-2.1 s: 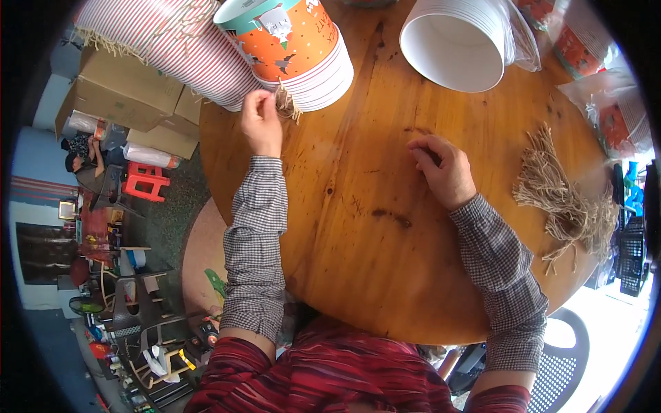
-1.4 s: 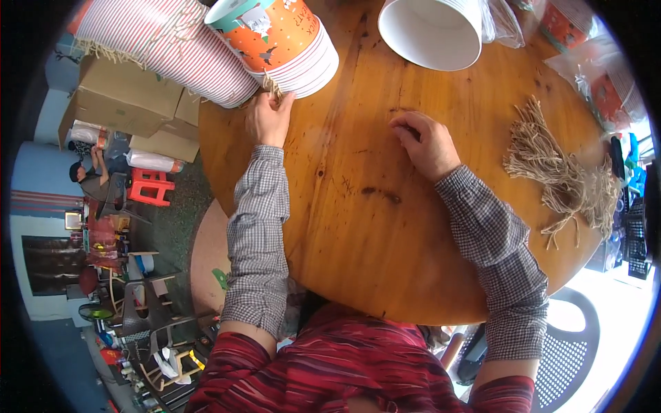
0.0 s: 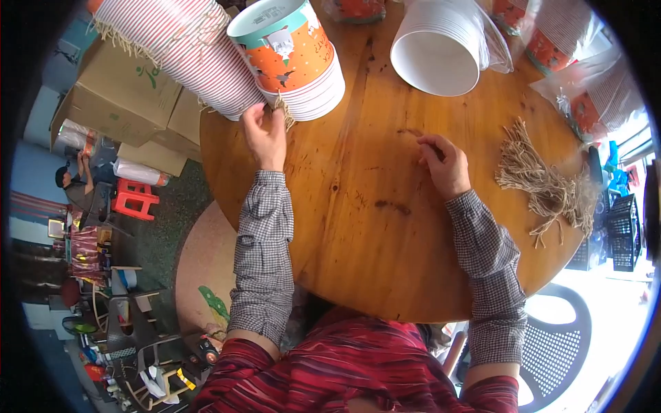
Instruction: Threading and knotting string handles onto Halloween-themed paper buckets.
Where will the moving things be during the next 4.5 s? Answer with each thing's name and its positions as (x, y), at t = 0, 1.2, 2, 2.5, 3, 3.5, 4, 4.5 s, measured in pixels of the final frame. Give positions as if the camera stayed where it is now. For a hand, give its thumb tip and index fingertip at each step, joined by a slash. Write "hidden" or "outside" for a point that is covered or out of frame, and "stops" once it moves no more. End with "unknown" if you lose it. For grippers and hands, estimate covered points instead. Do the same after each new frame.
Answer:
left hand: (281, 111)/(263, 106) (286, 102)/(277, 103) (288, 107)/(276, 109) (275, 106)/(270, 107) (265, 106)/(265, 110) (274, 104)/(267, 102) (276, 107)/(270, 107) (271, 117)/(269, 117)
right hand: (426, 147)/(422, 143) (428, 154)/(426, 151) (428, 156)/(426, 152) (427, 156)/(425, 152) (429, 155)/(427, 152) (429, 156)/(426, 151) (427, 156)/(425, 152) (433, 161)/(430, 158)

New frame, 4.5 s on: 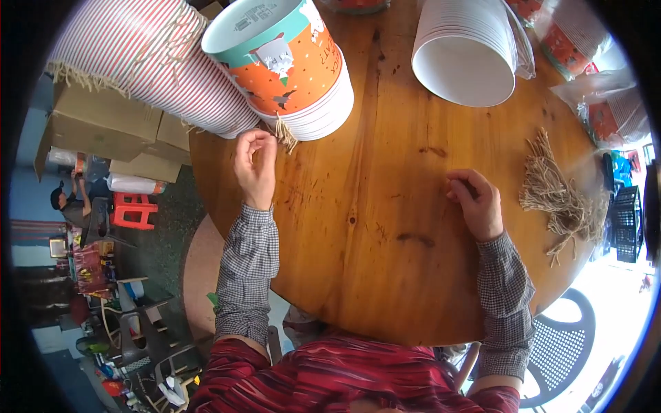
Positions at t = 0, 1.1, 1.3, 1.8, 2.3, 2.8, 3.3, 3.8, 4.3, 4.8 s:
orange trick-or-treat paper bucket: (463, 69) (463, 69) (463, 69) (452, 74) (400, 117) (375, 120) stops
piece of tan twine: hidden hidden hidden hidden hidden hidden hidden hidden (502, 192) (486, 216)
left hand: (272, 137)/(270, 136) (356, 134)/(356, 123) (410, 86)/(392, 62) (401, 75)/(391, 73) (357, 146)/(349, 136) (380, 181)/(378, 181) (460, 223)/(443, 221) (456, 234)/(442, 229) (443, 197)/(450, 212) (444, 216)/(453, 201)
right hand: (457, 182)/(453, 177) (504, 115)/(503, 111) (487, 93)/(496, 93) (485, 103)/(491, 99) (567, 176)/(567, 173) (544, 168)/(545, 168) (531, 171)/(533, 169) (552, 155)/(555, 153) (468, 196)/(466, 192) (451, 222)/(450, 211)

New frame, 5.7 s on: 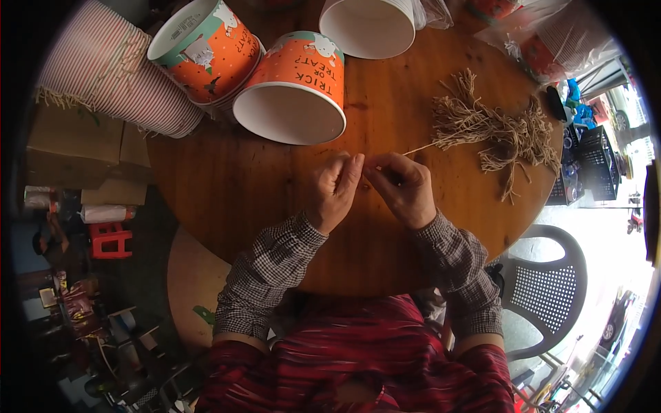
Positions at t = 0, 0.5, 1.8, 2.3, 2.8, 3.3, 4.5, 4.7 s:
orange trick-or-treat paper bucket: (293, 89) (293, 89) (293, 89) (307, 89) (320, 94) (325, 94) (299, 99) (291, 99)
piece of tan twine: (403, 155) (409, 152) hidden (437, 132) (429, 138) (430, 137) (414, 132) (410, 142)
left hand: (362, 156)/(353, 174) (362, 156)/(360, 158) (340, 145)/(320, 119) (339, 145)/(334, 132) (346, 155)/(339, 134) (351, 153)/(344, 132) (345, 148)/(348, 144) (356, 140)/(359, 135)
right hand: (368, 171)/(369, 166) (373, 166)/(378, 162) (449, 109)/(449, 104) (380, 128)/(374, 126) (362, 142)/(360, 142) (361, 144)/(362, 143) (353, 152)/(350, 136) (353, 161)/(349, 141)

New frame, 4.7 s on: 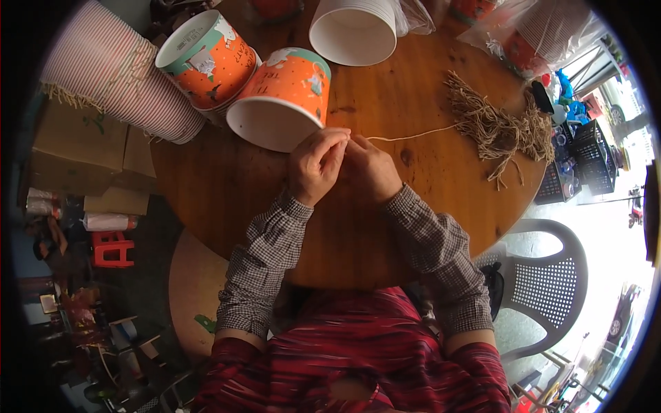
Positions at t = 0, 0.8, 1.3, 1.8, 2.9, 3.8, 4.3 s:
orange trick-or-treat paper bucket: (281, 99) (305, 96) stops
piece of tan twine: (395, 139) (415, 135) (416, 134) (406, 133) (405, 135) (396, 151) (393, 153)
left hand: (344, 140)/(347, 134) (365, 145)/(365, 138) (360, 131)/(362, 132) (362, 134)/(360, 128) (369, 137)/(373, 137) (363, 139)/(362, 133) (362, 141)/(360, 135)
right hand: (343, 160)/(339, 142) (380, 136)/(379, 129) (384, 133)/(384, 128) (391, 131)/(393, 130) (378, 137)/(378, 132) (373, 144)/(377, 141) (368, 146)/(370, 147)

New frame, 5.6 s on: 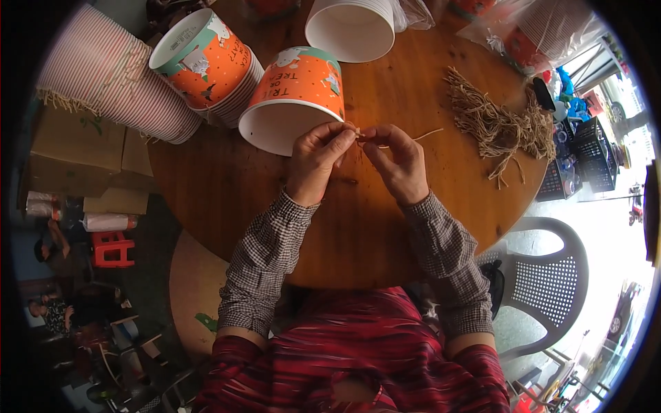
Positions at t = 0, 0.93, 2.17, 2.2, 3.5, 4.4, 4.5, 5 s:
left hand: (353, 133)/(359, 132) (354, 135)/(357, 134) (354, 142)/(352, 143) (354, 142)/(352, 144) (364, 140)/(361, 140) (360, 143)/(358, 144) (360, 142)/(357, 142) (361, 148)/(359, 146)
right hand: (365, 144)/(367, 135) (374, 135)/(373, 137) (375, 133)/(374, 139) (375, 133)/(374, 138) (384, 133)/(384, 138) (378, 133)/(374, 138) (371, 137)/(368, 141) (373, 140)/(373, 144)

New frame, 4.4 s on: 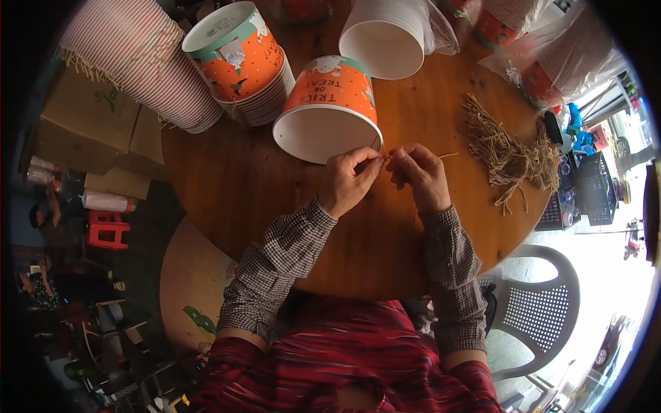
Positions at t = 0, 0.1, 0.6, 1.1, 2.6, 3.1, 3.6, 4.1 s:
orange trick-or-treat paper bucket: (329, 107) (329, 107) (329, 107) (329, 107) (329, 107) (329, 107) (339, 108) (349, 103)
piece of tan twine: (397, 160) (395, 158) (392, 165) (391, 161) (395, 179) (395, 180) (373, 212) (374, 207)
left hand: (382, 158)/(379, 159) (382, 157)/(379, 157) (381, 163)/(379, 161) (378, 160)/(375, 162) (380, 171)/(388, 177) (388, 166)/(394, 167) (380, 153)/(385, 156) (384, 155)/(388, 162)
right hand: (400, 151)/(394, 155) (393, 153)/(389, 157) (393, 156)/(392, 160) (401, 153)/(396, 163) (386, 180)/(384, 184) (390, 200)/(392, 198) (379, 246)/(375, 244) (377, 249)/(373, 250)

